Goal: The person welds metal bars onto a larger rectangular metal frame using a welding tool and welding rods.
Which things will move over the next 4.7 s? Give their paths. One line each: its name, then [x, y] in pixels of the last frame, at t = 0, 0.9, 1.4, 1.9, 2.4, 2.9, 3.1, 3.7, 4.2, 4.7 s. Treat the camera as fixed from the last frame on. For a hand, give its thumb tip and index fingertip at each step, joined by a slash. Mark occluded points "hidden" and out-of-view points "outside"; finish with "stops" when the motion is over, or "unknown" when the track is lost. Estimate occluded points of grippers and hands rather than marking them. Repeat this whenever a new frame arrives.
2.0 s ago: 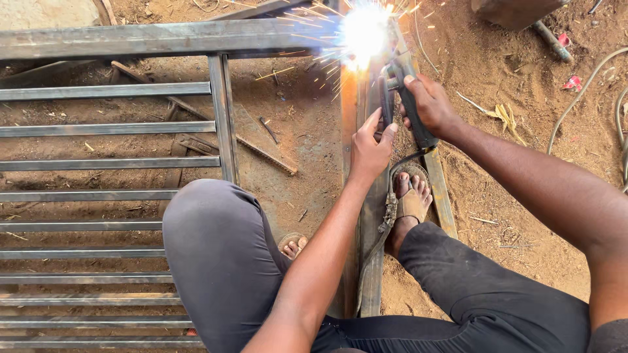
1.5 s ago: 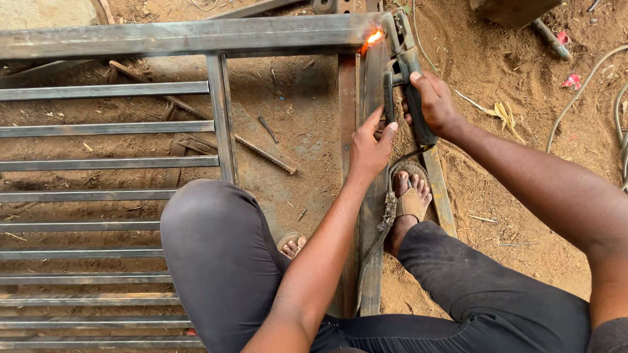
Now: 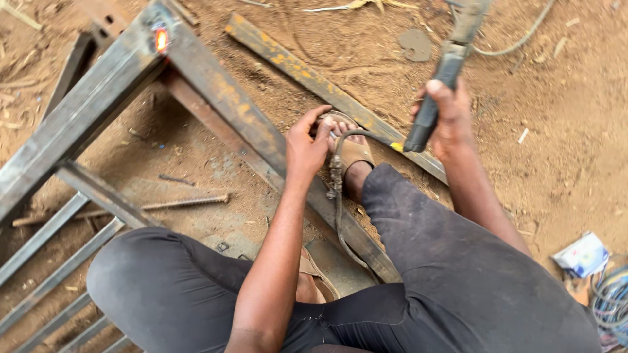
welding electrode holder: [446, 74] [371, 90] [377, 92] [376, 87] [378, 63] [328, 58] [290, 85] [274, 42] [225, 49] [210, 51]
short welding rod stub: [430, 110] [430, 110] [425, 109] [422, 90] [354, 93] [311, 88] [287, 105] [179, 96] [153, 57] [152, 56]
left hand: [329, 121]/[328, 106] [371, 139]/[365, 127] [381, 137]/[374, 126] [381, 128]/[373, 119] [382, 134]/[370, 113] [296, 110]/[295, 105] [285, 107]/[286, 100] [181, 115]/[172, 111] [152, 79]/[153, 85] [153, 75]/[159, 83]
right hand: [431, 86]/[438, 77] [358, 119]/[374, 87] [426, 112]/[432, 120] [423, 95]/[422, 92] [394, 86]/[361, 85] [350, 105]/[318, 76] [314, 126]/[288, 93] [283, 86]/[283, 49] [228, 92]/[233, 24] [224, 95]/[210, 23]

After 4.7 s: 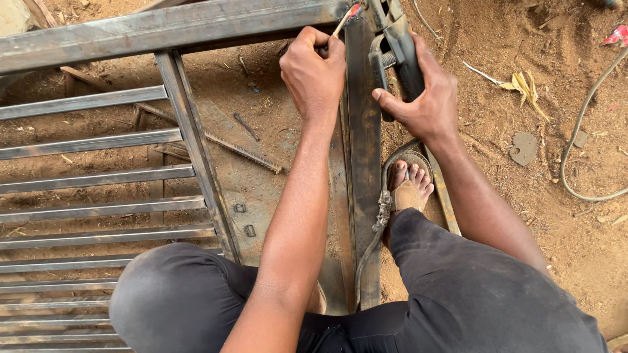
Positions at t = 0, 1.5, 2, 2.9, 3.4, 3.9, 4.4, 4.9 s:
short welding rod stub: [342, 23] [332, 31] [331, 31] [329, 31] [325, 37] [327, 36] [329, 36] [307, 78]
left hand: [331, 38]/[330, 49] [332, 45]/[329, 50] [335, 49]/[325, 48] [326, 45]/[321, 54] [323, 49]/[323, 55] [325, 51]/[322, 53] [330, 49]/[325, 60] [327, 61]/[319, 55]
right hand: [378, 96]/[417, 32] [374, 97]/[409, 34] [370, 97]/[398, 36] [385, 95]/[419, 46] [369, 96]/[401, 41] [369, 101]/[401, 47] [371, 98]/[406, 44] [369, 98]/[397, 42]

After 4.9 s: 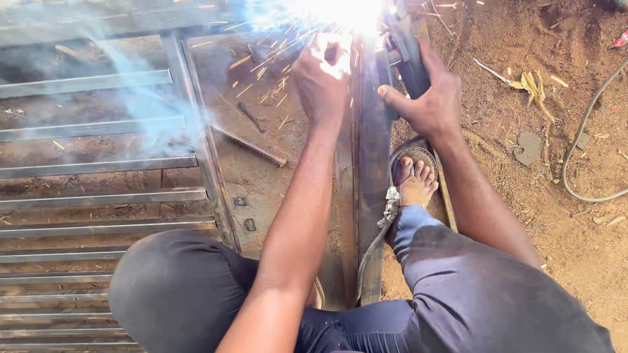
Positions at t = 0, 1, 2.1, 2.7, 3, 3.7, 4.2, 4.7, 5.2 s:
welding electrode holder: [403, 51] [406, 52] [454, 68] [454, 73] [452, 75] [430, 71] [473, 60] [473, 72] [438, 26]
short welding rod stub: [326, 66] [290, 126] [299, 108] [287, 108] [281, 106] [277, 95] hidden hidden hidden
left hand: [342, 53]/[333, 46] [289, 133]/[284, 136] [302, 116]/[287, 96] [285, 108]/[278, 103] [272, 104]/[267, 98] [279, 103]/[271, 97] [303, 133]/[304, 125] [330, 131]/[326, 127] [338, 136]/[330, 132]
right hand: [384, 92]/[415, 35] [383, 89]/[422, 35] [453, 100]/[458, 66] [445, 103]/[461, 66] [444, 107]/[457, 70] [420, 110]/[441, 69] [450, 98]/[477, 59] [457, 89]/[493, 60] [428, 56]/[456, 6]

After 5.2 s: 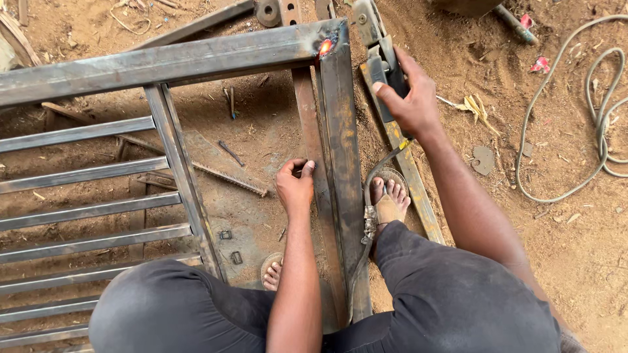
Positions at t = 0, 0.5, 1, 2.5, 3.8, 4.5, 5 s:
welding electrode holder: [384, 64] [371, 61] [373, 63] [373, 61] [376, 54] [429, 79] [471, 107]
left hand: [312, 163]/[305, 160] [312, 162]/[303, 171] [299, 168]/[299, 170] [256, 169]/[270, 164] [253, 171]/[268, 163] [267, 160]/[280, 155] [223, 233]/[240, 226]
right hand: [379, 88]/[395, 47] [363, 92]/[386, 42] [369, 84]/[386, 44] [364, 87]/[389, 38] [362, 81]/[389, 32] [419, 104]/[451, 78] [461, 122]/[483, 107]

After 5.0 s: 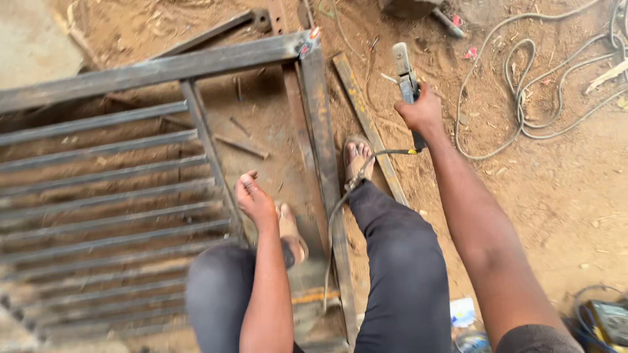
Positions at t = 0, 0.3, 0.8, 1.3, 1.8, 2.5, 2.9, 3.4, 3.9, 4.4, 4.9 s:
welding electrode holder: [408, 93] [405, 154] [354, 250] outside outside outside outside outside outside outside outside
left hand: [243, 177]/[253, 174] [259, 253]/[261, 242] outside outside outside outside outside outside outside outside outside
right hand: [401, 104]/[418, 93] [393, 175]/[400, 158] [351, 285]/[350, 239] outside outside outside outside outside outside outside outside

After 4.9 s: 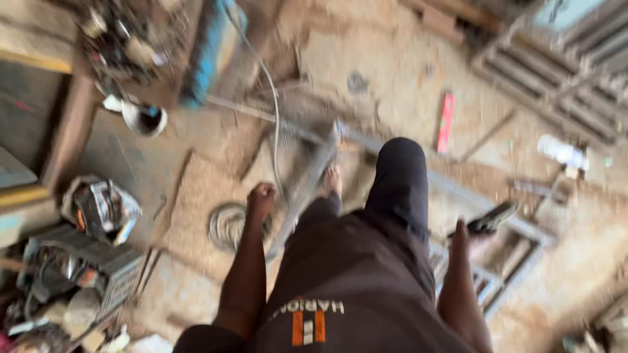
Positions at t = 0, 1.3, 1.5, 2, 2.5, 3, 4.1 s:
welding electrode holder: [488, 222] [405, 107] [402, 104] [393, 107] [390, 102] [384, 101] [391, 114]
bunch of long welding rods: hidden outside outside outside hidden hidden [229, 2]
left hand: [276, 181]/[272, 182] outside outside outside outside outside outside
right hand: [459, 208]/[505, 218] [386, 112]/[409, 107] [383, 107]/[403, 108] [377, 114]/[401, 108] [374, 107]/[398, 104] [369, 106]/[391, 100] [375, 119]/[402, 114]

